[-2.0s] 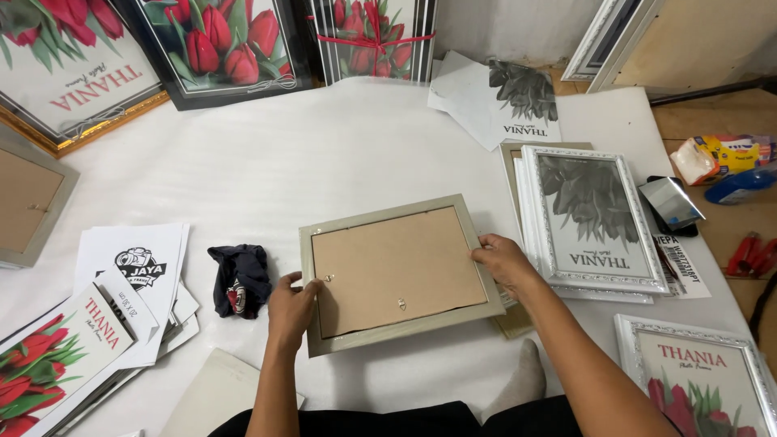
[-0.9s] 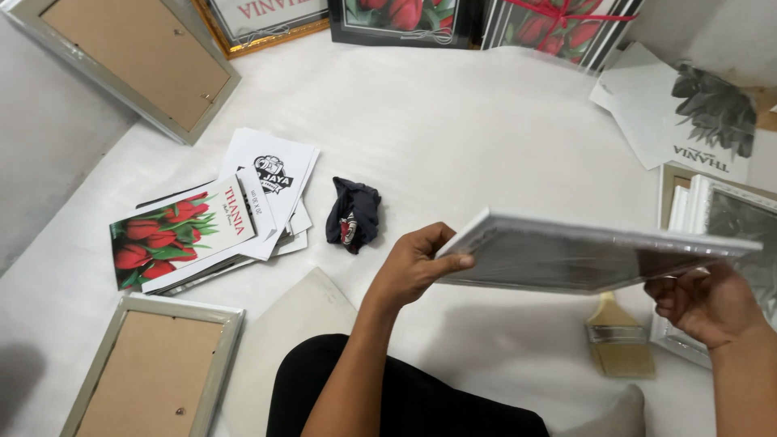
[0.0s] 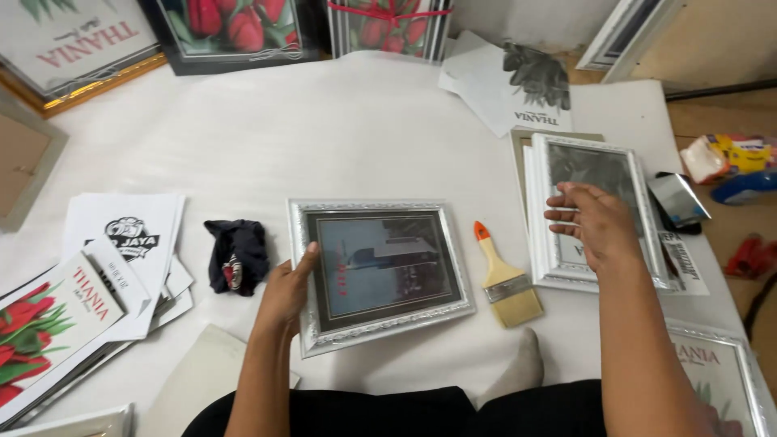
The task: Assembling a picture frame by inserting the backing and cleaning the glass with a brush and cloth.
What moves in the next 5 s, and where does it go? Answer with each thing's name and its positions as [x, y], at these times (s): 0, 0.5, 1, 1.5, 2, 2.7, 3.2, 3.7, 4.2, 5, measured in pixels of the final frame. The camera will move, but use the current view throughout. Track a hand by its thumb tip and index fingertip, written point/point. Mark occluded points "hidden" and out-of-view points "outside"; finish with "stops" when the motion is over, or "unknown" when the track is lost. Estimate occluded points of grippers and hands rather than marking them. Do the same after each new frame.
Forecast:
white ornate frame with city picture: [382, 272] [374, 273] [363, 269] [389, 259] [376, 258] [386, 254] [386, 245] [392, 253] [395, 259] [395, 251]
dark navy cloth: [236, 256] [236, 256] [236, 256] [236, 256] [236, 256] [222, 241] [394, 273] [341, 314] [400, 307] [449, 229]
left hand: [313, 246]/[316, 265] [308, 249]/[305, 270] [298, 245]/[295, 267] [321, 239]/[326, 260] [316, 239]/[328, 262] [330, 237]/[334, 266] [333, 240]/[345, 251] [323, 242]/[338, 255] [330, 240]/[337, 258] [307, 232]/[338, 252]
right hand: [568, 191]/[557, 190] [577, 326]/[573, 307] outside unknown

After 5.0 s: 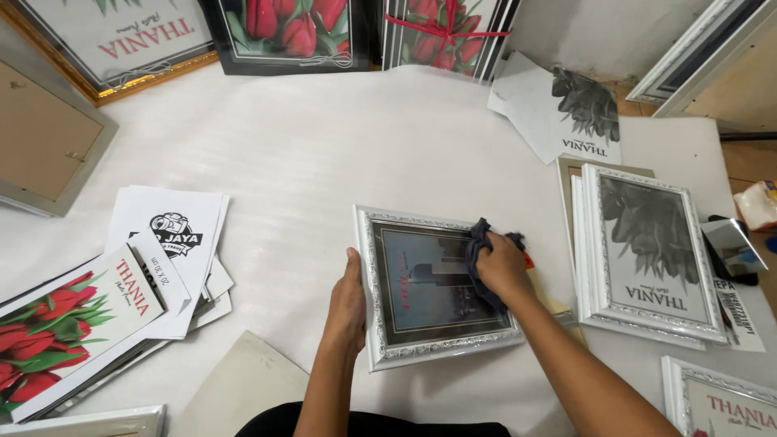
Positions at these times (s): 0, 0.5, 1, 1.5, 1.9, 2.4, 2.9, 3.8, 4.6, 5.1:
dark navy cloth: [488, 261] [374, 266] [467, 321] [468, 318] [403, 259] [492, 301] [396, 341] [474, 277] [434, 316] [394, 327]
left hand: [351, 256]/[376, 277] [343, 254]/[373, 272] [357, 256]/[375, 264] [361, 252]/[384, 269] [370, 253]/[384, 279] [387, 262]/[387, 278] [367, 255]/[380, 266] [381, 256]/[392, 271] [384, 265]/[385, 273] [385, 268]/[388, 279]
right hand: [486, 252]/[484, 238] [385, 291]/[371, 271] [464, 341]/[465, 314] [465, 304]/[473, 284] [416, 253]/[406, 225] [498, 284]/[495, 269] [407, 380]/[404, 337] [463, 275]/[476, 257] [447, 358]/[438, 316] [423, 357]/[407, 326]

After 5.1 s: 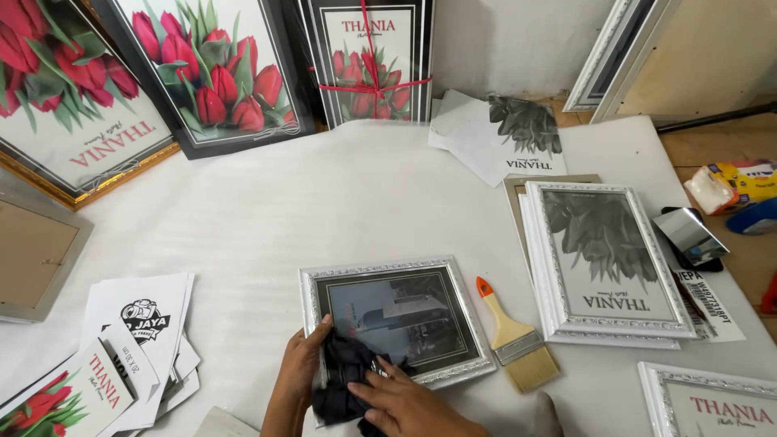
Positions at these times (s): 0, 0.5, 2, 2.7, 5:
white ornate frame with city picture: [396, 328] [385, 338] [352, 342] [258, 413] outside
dark navy cloth: [347, 376] [375, 334] [471, 419] [462, 390] [462, 390]
left hand: [325, 320]/[336, 328] [314, 313]/[327, 329] [292, 351]/[300, 338] outside unknown
right hand: [374, 404]/[359, 373] [380, 387]/[376, 347] [488, 389]/[482, 362] [408, 366]/[396, 333] outside

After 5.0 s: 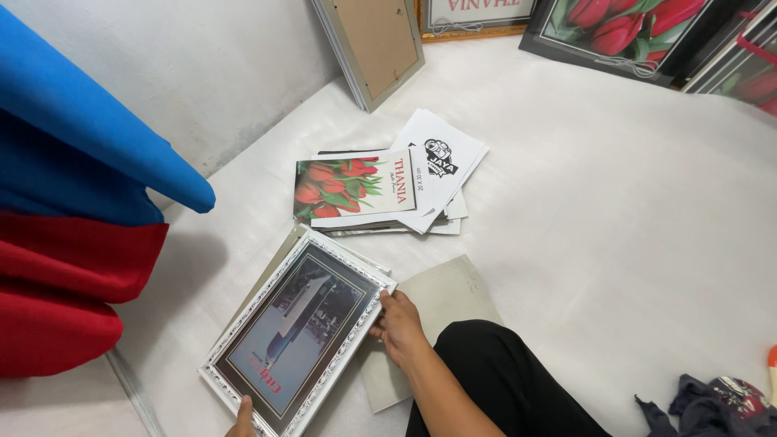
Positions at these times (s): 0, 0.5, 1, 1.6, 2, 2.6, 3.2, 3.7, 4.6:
white ornate frame with city picture: [295, 330] [314, 339] [324, 375] hidden hidden hidden hidden hidden hidden
right hand: [384, 292]/[373, 293] [385, 299]/[384, 296] [387, 311]/[406, 283] outside outside outside outside outside outside

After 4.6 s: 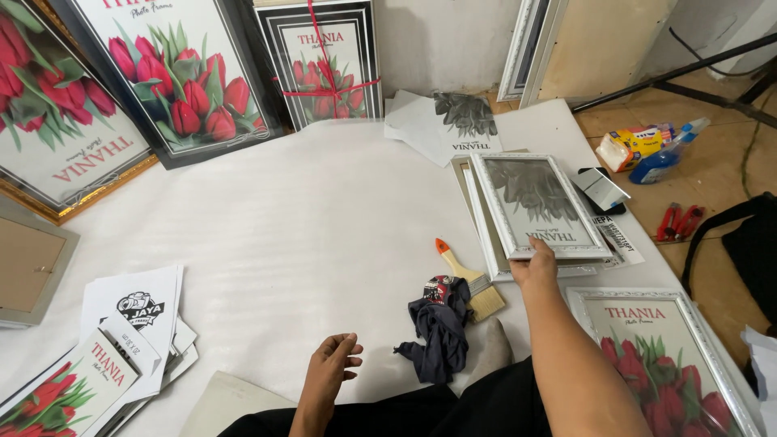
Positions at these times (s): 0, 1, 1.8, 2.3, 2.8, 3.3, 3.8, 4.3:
dark navy cloth: [436, 328] [436, 328] [436, 328] [436, 328] [436, 328] [448, 300] [452, 286] [415, 372]
white ornate frame with gray tulip print: [538, 205] [413, 313] [404, 378] [413, 382] [400, 392] [384, 388] [390, 400] [405, 390]
left hand: [350, 336]/[358, 342] [252, 376]/[304, 358] outside outside/[287, 397] [296, 431]/[279, 413] [284, 417]/[260, 421] [278, 431]/[260, 427] [305, 410]/[280, 401]
right hand: [535, 240]/[531, 236] [545, 362]/[515, 341] [525, 375]/[512, 369] [535, 364]/[507, 342] [493, 367]/[485, 321] [464, 295]/[450, 294] [460, 294]/[475, 294] [421, 399]/[414, 363]

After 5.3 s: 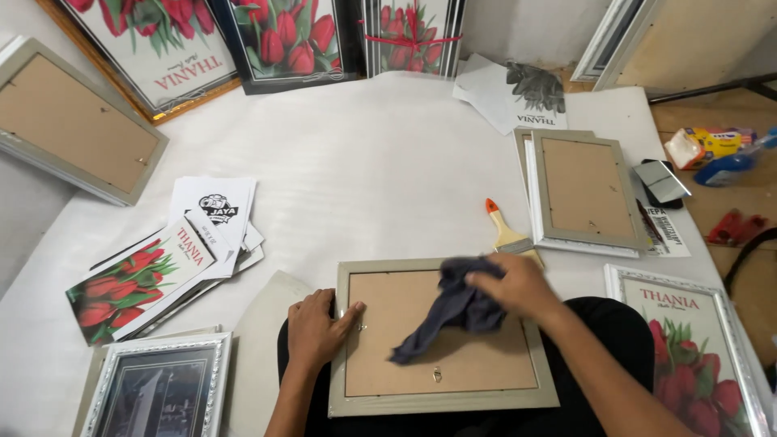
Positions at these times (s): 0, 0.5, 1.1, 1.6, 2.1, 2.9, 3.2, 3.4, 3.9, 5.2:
dark navy cloth: [455, 303] [591, 322] [604, 332] stops
paintbrush with orange-tipped handle: [510, 238] [510, 238] [510, 238] [510, 238] [509, 229] [377, 369] [406, 303] [375, 360] [401, 368] [507, 259]
left hand: [361, 304]/[334, 297] [364, 304]/[334, 299] [360, 304]/[333, 301] [360, 302]/[331, 300] [362, 302]/[337, 299] [349, 295]/[340, 306] [348, 295]/[339, 306] [350, 293]/[339, 303] [341, 291]/[337, 310] [355, 301]/[341, 302]
right hand: [474, 281]/[477, 277] [616, 312]/[623, 299] [559, 255]/[563, 245] [532, 204]/[531, 205] [502, 253]/[522, 240] [386, 387]/[366, 371] [405, 309]/[401, 284] [375, 371]/[370, 344] [403, 373]/[390, 353] [511, 255]/[505, 242]

